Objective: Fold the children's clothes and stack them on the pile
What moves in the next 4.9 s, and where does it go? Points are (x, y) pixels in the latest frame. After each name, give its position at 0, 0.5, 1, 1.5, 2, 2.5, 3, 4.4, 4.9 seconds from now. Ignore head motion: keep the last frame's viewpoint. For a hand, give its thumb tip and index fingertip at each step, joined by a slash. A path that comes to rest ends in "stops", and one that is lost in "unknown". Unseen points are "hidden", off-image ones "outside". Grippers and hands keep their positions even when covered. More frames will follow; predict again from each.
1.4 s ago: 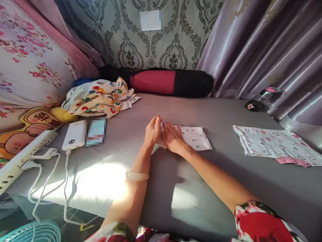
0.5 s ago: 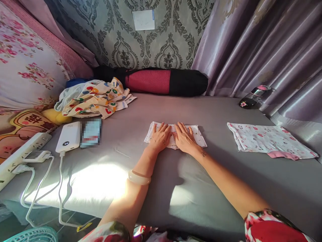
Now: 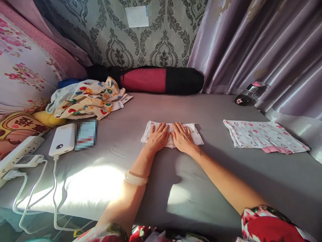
small white garment with tiny prints: (172, 134) (172, 134) (174, 136) (174, 136) (175, 137) (177, 138) (217, 137) (284, 136) (276, 136)
left hand: (169, 133)/(169, 127) (171, 135)/(171, 127) (167, 132)/(168, 126) (147, 127)/(145, 129) (154, 128)/(149, 131) (156, 129)/(150, 132) unknown
right hand: (172, 132)/(172, 124) (181, 133)/(182, 125) (188, 129)/(185, 123) (199, 130)/(198, 134) (194, 129)/(196, 135) (193, 135)/(195, 138) (231, 134)/(234, 137) (305, 129)/(303, 127) (296, 133)/(294, 129)

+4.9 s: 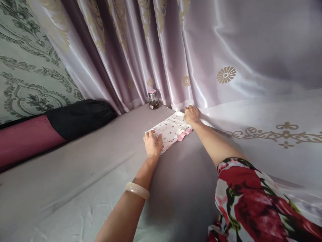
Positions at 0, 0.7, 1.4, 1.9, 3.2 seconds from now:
small white garment with tiny prints: (170, 130) (170, 129) (170, 128) (171, 130) (154, 138)
left hand: (159, 135)/(156, 132) (166, 140)/(163, 134) (165, 139)/(161, 132) (157, 147)/(152, 139) (82, 184)/(82, 175)
right hand: (186, 114)/(185, 111) (176, 117)/(176, 115) (165, 125)/(166, 120) (165, 125)/(165, 121) unknown

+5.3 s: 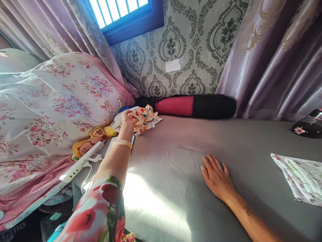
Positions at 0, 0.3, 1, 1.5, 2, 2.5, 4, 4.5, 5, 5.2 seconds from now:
cream shirt with colorful letters: (142, 118) (154, 120) (192, 127) (186, 128) (201, 148) (197, 154) (201, 128) (197, 121) (201, 112) (203, 113)
right hand: (204, 167)/(203, 158) (204, 167)/(203, 158) (211, 164)/(209, 152) (220, 159)/(213, 164) (258, 146)/(270, 166) (219, 146)/(216, 143) (255, 113)/(253, 119) (249, 78)/(245, 86) (246, 79)/(239, 88) (247, 79)/(240, 90)

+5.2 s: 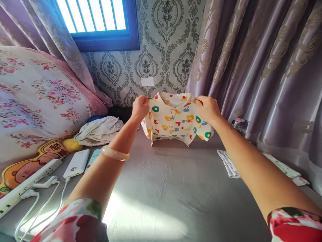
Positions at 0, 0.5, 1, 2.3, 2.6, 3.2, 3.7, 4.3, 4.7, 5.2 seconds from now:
cream shirt with colorful letters: (174, 122) (173, 125) (172, 160) (170, 169) (171, 164) (170, 167) (171, 166) (170, 164) (170, 166) (170, 163)
left hand: (147, 100)/(149, 103) (140, 101)/(142, 103) unknown
right hand: (195, 99)/(193, 106) (201, 101)/(197, 102) (226, 79)/(212, 90) (183, 135)/(182, 137) (183, 134)/(181, 135) (178, 134)/(178, 136) (178, 135)/(178, 135) (187, 137)/(187, 138) (189, 137)/(195, 140) (192, 136)/(195, 136)

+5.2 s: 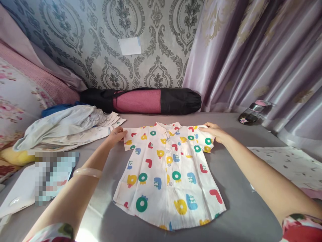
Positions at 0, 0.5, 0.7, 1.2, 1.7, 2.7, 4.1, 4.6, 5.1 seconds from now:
left hand: (131, 131)/(125, 133) (127, 134)/(128, 133) (127, 134)/(128, 132) (124, 135)/(123, 130) (128, 135)/(129, 131) (125, 134)/(125, 135) (132, 165)/(126, 165) (130, 161)/(134, 155) (155, 169)/(155, 157)
right hand: (198, 129)/(201, 128) (206, 133)/(204, 129) (203, 133)/(203, 128) (209, 138)/(209, 136) (178, 125)/(177, 124) (149, 131)/(154, 125) (196, 177)/(191, 161) (196, 177)/(191, 162) (195, 188)/(189, 170)

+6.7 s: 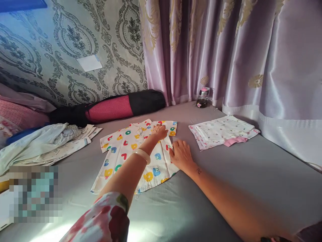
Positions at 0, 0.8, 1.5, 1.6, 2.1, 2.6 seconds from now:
right hand: (170, 149)/(172, 148) (170, 146)/(171, 145) (172, 142)/(165, 141) (169, 144)/(163, 143) (161, 163)/(156, 153) (161, 164)/(154, 154)

